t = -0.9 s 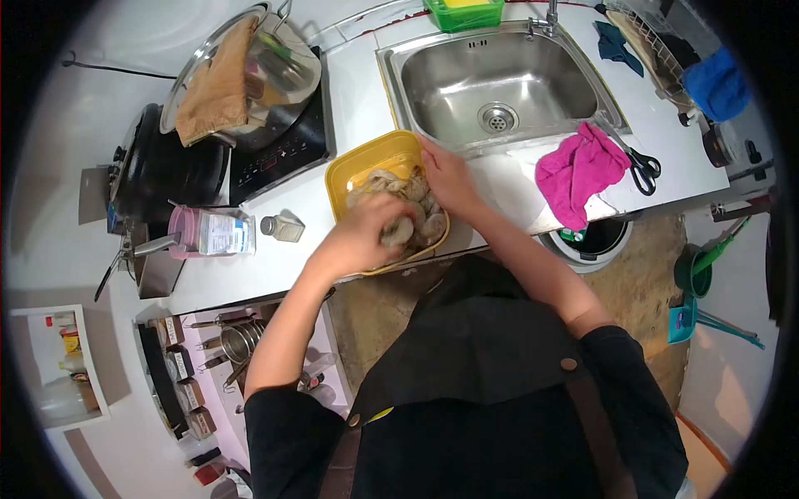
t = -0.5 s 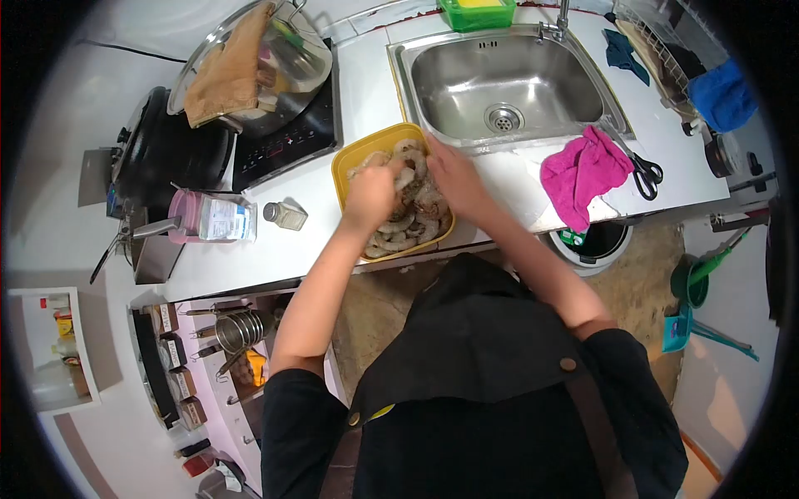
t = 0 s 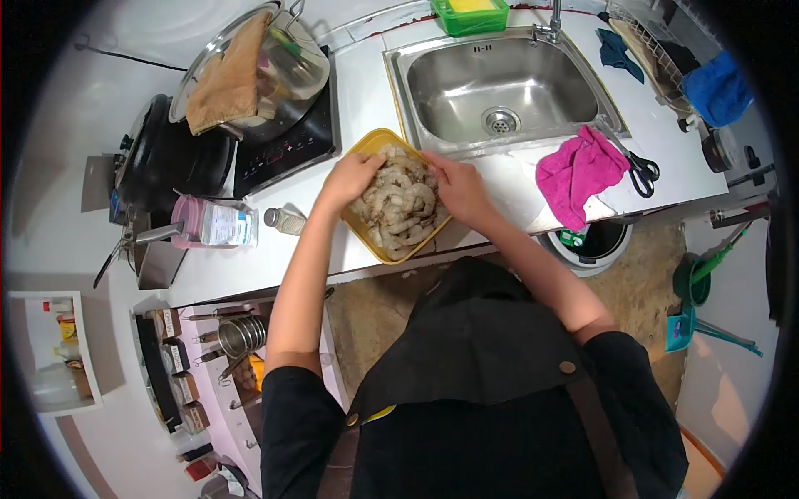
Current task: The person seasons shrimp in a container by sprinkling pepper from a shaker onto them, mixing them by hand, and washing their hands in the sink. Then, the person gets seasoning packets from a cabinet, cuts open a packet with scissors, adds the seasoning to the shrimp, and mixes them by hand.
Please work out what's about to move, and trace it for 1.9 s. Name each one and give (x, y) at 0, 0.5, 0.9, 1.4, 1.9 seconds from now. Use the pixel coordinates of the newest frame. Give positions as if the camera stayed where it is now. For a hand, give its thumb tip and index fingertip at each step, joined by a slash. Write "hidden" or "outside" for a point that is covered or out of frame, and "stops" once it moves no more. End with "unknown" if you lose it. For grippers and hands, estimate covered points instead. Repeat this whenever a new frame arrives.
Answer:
pile of raw shrimp: (397, 200) (405, 214) (406, 205) (406, 207) (405, 214)
left hand: (382, 159)/(377, 169) (405, 229)/(423, 209) (401, 231)/(424, 191) (406, 213)/(402, 185) (438, 189)/(442, 181)
right hand: (434, 167)/(426, 153) (430, 156)/(418, 148) (418, 147)/(411, 136) (440, 169)/(439, 156) (429, 147)/(428, 154)

